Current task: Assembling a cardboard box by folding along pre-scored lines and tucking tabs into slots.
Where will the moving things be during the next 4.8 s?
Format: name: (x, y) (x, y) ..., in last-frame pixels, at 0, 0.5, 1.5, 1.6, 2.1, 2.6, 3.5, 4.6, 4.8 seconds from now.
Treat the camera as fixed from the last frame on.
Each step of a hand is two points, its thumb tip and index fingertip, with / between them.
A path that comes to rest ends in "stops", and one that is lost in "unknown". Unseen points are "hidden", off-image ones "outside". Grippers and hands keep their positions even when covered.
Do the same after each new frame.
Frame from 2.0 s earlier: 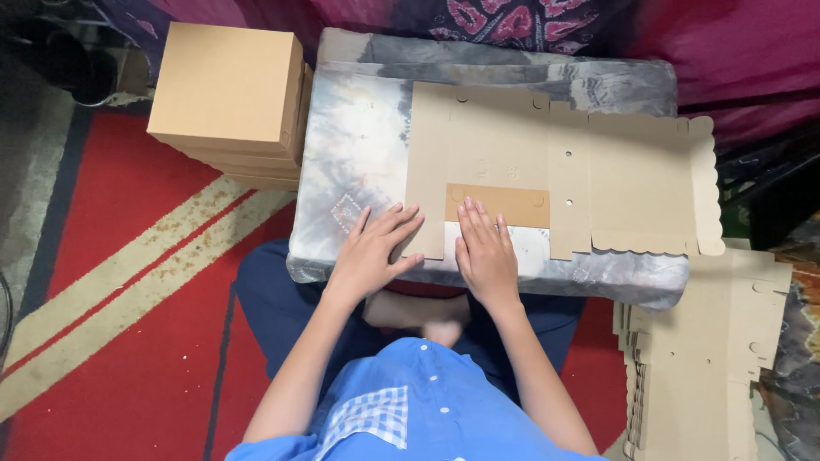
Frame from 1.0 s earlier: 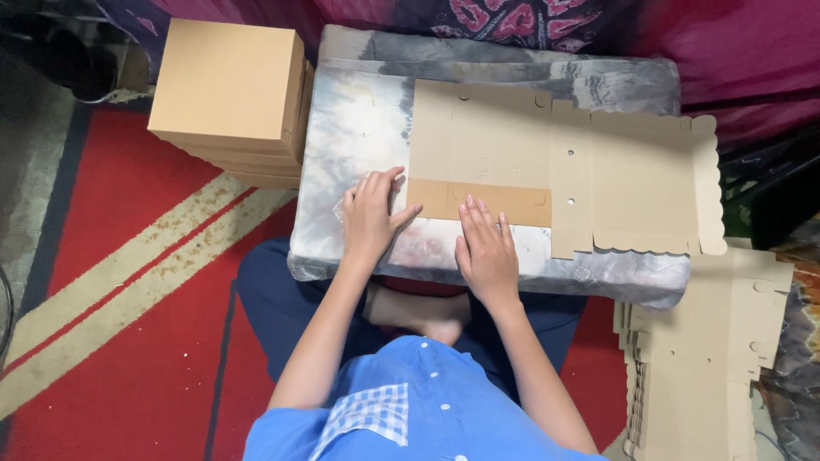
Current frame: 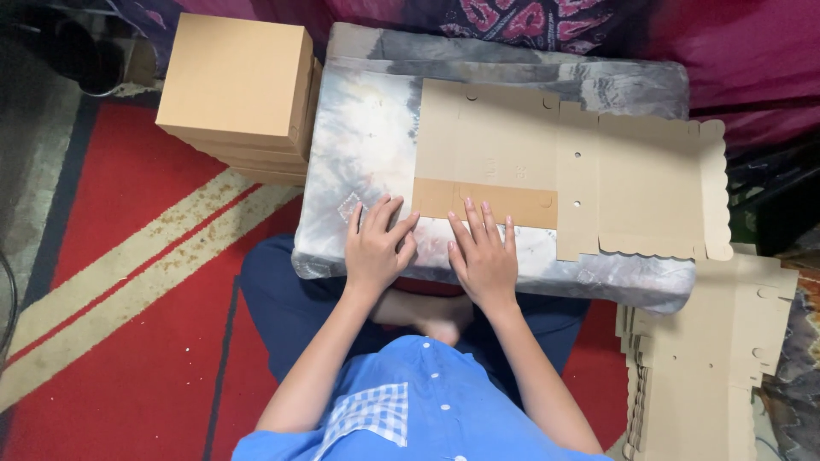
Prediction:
flat die-cut cardboard box blank: (569, 177) (568, 175) (566, 174) (566, 174) (568, 175) (568, 175) (567, 177) (535, 168) (502, 170)
left hand: (409, 231)/(416, 217) (422, 236)/(431, 219) (414, 231)/(420, 217) (408, 230)/(413, 217) (411, 234)/(414, 215) (418, 235)/(427, 215) (415, 234)/(418, 219) (389, 203)/(390, 191) (349, 207)/(352, 201)
right hand: (449, 242)/(448, 214) (447, 241)/(439, 214) (442, 243)/(439, 216) (444, 242)/(447, 217) (446, 243)/(442, 214) (445, 243)/(439, 216) (446, 243)/(445, 217) (418, 246)/(411, 213) (409, 251)/(404, 215)

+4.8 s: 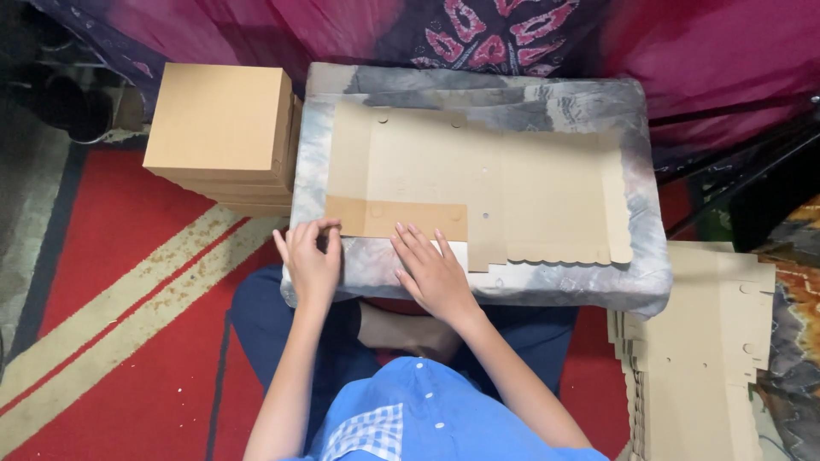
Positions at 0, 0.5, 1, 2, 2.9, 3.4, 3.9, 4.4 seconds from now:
flat die-cut cardboard box blank: (479, 188) (459, 191) (456, 192) stops
left hand: (336, 233)/(339, 227) (342, 233)/(328, 215) (433, 261)/(424, 226) (441, 270)/(444, 231) (439, 268)/(443, 241) (443, 267)/(452, 244) (443, 270)/(453, 245) (434, 263)/(440, 241)
right hand: (396, 272)/(390, 237) (443, 276)/(454, 232) (461, 280)/(458, 241) (479, 238)/(486, 239) (467, 272)/(475, 242) (459, 274)/(463, 241) (466, 274)/(470, 242) (472, 275)/(474, 244)

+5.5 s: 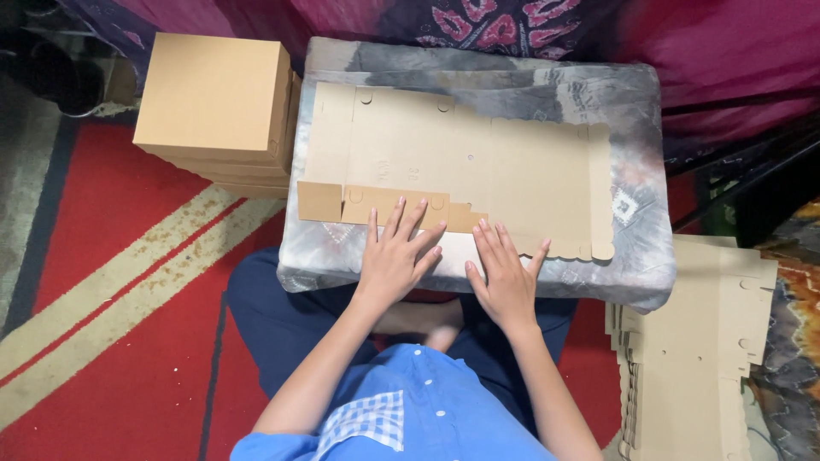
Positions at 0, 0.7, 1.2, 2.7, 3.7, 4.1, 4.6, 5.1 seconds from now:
flat die-cut cardboard box blank: (459, 174) (459, 175) (460, 172) (433, 163) stops
left hand: (441, 250)/(444, 228) (451, 248)/(454, 227) (434, 231)/(445, 216) (473, 258)/(478, 230) (463, 250)/(473, 225) (474, 251)/(484, 226) (454, 247)/(466, 221) (511, 258)/(524, 229)
right hand: (468, 261)/(473, 227) (500, 258)/(498, 228) (522, 241)/(522, 236) (492, 258)/(496, 231) (518, 257)/(523, 230) (498, 259)/(508, 229) (537, 257)/(542, 231) (517, 257)/(523, 231)

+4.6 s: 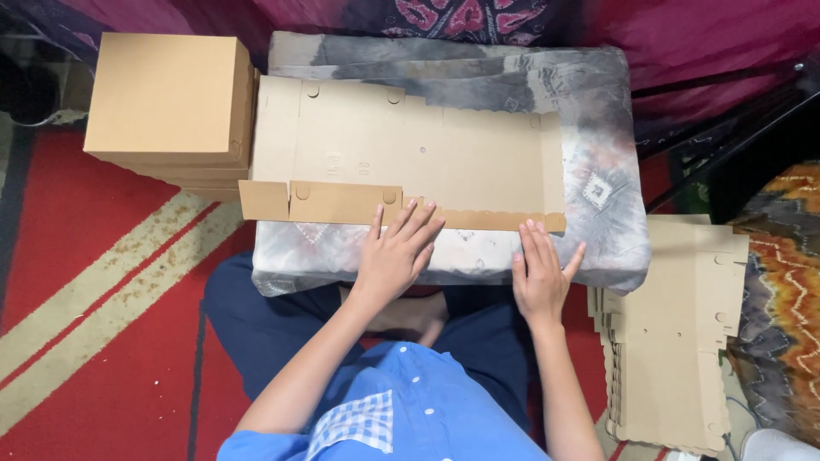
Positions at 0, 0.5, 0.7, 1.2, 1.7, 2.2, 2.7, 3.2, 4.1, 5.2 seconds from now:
flat die-cut cardboard box blank: (410, 160) (412, 159) (412, 160) (409, 160) (414, 161) (410, 160) (409, 162) (422, 182) (532, 228) (495, 186)
left hand: (432, 246)/(443, 219) (490, 254)/(501, 224) (488, 254)/(501, 224) (529, 258)/(543, 224) (538, 258)/(548, 231) (540, 258)/(549, 231) (539, 263)/(549, 230) (527, 276)/(555, 262) (537, 353)/(553, 365) (369, 233)/(374, 197)
right hand: (516, 252)/(519, 225) (495, 253)/(500, 226) (525, 254)/(530, 227) (542, 256)/(552, 228) (552, 255)/(565, 228) (549, 257)/(561, 230) (550, 258)/(558, 230) (585, 222)/(599, 196) (574, 211)/(579, 210) (499, 231)/(499, 235)

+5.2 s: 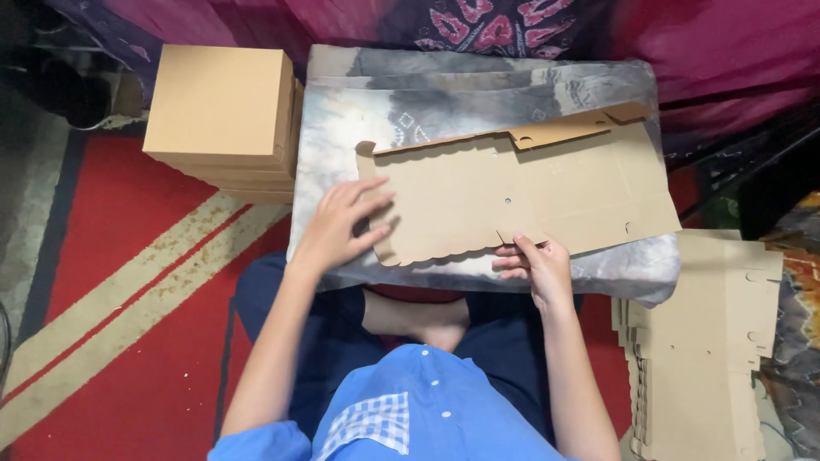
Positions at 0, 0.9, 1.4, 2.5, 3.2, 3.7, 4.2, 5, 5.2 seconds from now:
flat die-cut cardboard box blank: (515, 191) (497, 187) stops
left hand: (388, 232)/(395, 197) (373, 230)/(368, 229) (368, 223)/(362, 198) (409, 258)/(409, 229) (406, 251)/(400, 225) (392, 249)/(393, 222) (416, 245)/(419, 221) (386, 255)/(384, 223) (359, 258)/(355, 228)
right hand: (517, 235)/(518, 239) (454, 235)/(458, 216) (434, 246)/(435, 215) (416, 260)/(414, 230) (436, 248)/(437, 220) (457, 243)/(454, 217) (425, 247)/(422, 220) (406, 254)/(392, 226) (416, 252)/(408, 225)

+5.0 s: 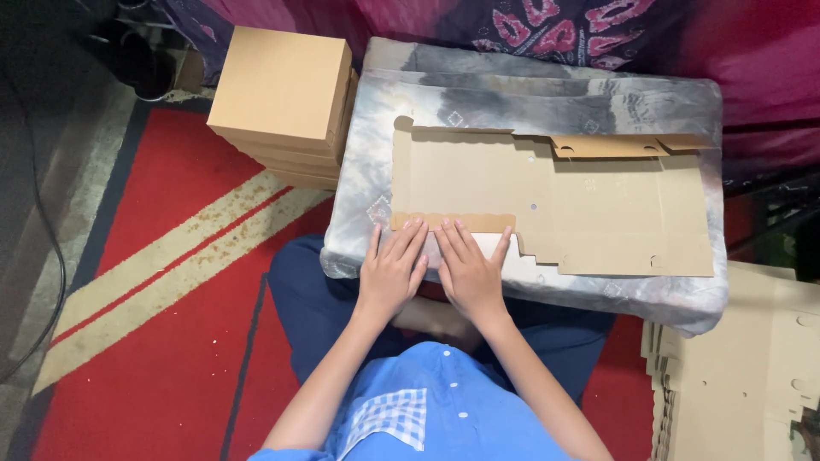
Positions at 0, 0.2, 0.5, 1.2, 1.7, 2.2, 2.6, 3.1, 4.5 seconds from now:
flat die-cut cardboard box blank: (547, 197) (544, 197) (544, 197) (547, 199) (544, 200) (493, 194) stops
left hand: (426, 256)/(427, 224) (399, 256)/(398, 226) (413, 265)/(409, 229) (414, 262)/(407, 228) (458, 262)/(459, 226) (413, 252)/(414, 216) (429, 254)/(425, 217) (440, 254)/(439, 216) (460, 254)/(477, 225)
right hand: (445, 258)/(435, 228) (456, 256)/(450, 228) (452, 260)/(447, 230) (483, 256)/(481, 227) (487, 261)/(487, 231) (495, 268)/(497, 239) (485, 265)/(492, 237) (487, 263)/(492, 239) (481, 229)/(499, 219)

